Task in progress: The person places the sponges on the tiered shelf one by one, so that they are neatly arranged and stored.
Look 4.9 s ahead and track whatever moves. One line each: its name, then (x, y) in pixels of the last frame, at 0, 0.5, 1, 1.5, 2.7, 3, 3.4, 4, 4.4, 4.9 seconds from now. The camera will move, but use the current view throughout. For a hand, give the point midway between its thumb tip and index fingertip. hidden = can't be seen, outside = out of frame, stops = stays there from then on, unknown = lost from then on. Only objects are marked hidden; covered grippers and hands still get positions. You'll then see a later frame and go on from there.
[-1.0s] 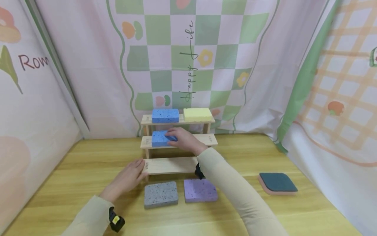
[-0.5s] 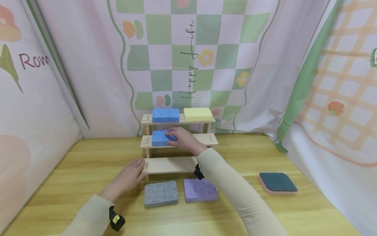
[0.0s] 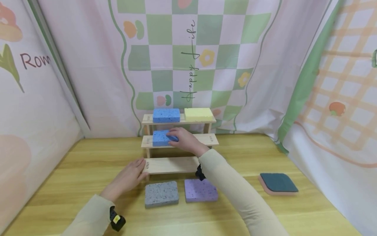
right hand: (175, 139) (180, 137) (190, 137) (199, 138) (220, 138) (229, 138) (239, 140) (251, 145) (260, 154) (269, 171)

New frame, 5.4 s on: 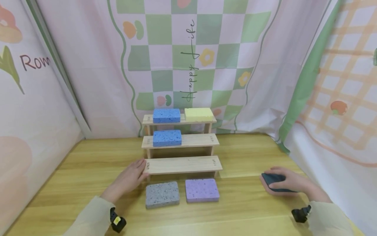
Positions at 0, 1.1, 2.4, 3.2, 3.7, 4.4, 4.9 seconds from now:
pink sponge with dark green scouring pad: (279, 184) (279, 185) (271, 172) (252, 157) (238, 146) (220, 139) (209, 136)
right hand: (275, 179) (276, 180) (269, 164) (254, 152) (240, 143) (222, 137) (211, 135)

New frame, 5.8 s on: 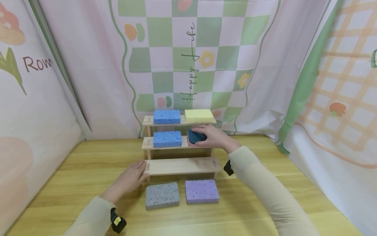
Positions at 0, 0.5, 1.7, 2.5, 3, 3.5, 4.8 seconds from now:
right hand: (201, 137) (201, 138) (201, 137) (206, 136) (211, 146) (212, 163) (214, 194)

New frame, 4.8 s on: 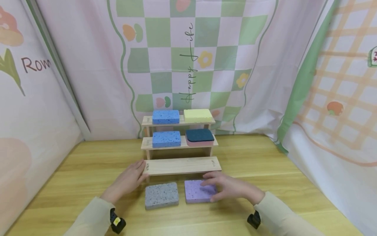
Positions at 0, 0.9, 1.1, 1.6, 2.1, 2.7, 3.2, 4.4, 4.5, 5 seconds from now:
purple speckled sponge: (201, 191) (201, 191) (201, 191) (201, 191) (199, 189) (195, 182) (188, 174) (170, 167) stops
right hand: (213, 193) (214, 194) (214, 194) (216, 194) (215, 190) (210, 184) (203, 176) (182, 169) stops

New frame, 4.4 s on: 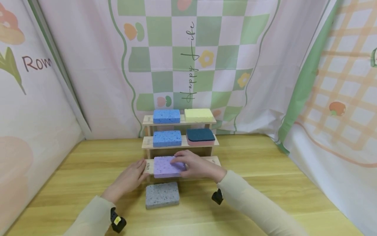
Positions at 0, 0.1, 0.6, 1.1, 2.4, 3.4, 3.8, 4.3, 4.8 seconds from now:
right hand: (183, 168) (182, 168) (181, 166) (181, 165) (181, 167) (178, 193) (177, 196) stops

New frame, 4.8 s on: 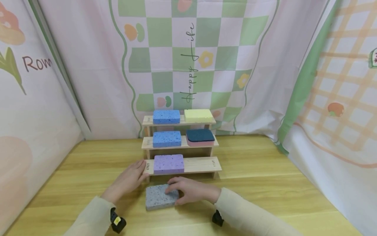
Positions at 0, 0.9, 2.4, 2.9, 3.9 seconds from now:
gray speckled sponge: (163, 196) (170, 194) (197, 162) (201, 161) (202, 162)
right hand: (177, 199) (187, 195) (212, 166) (216, 164) (217, 165)

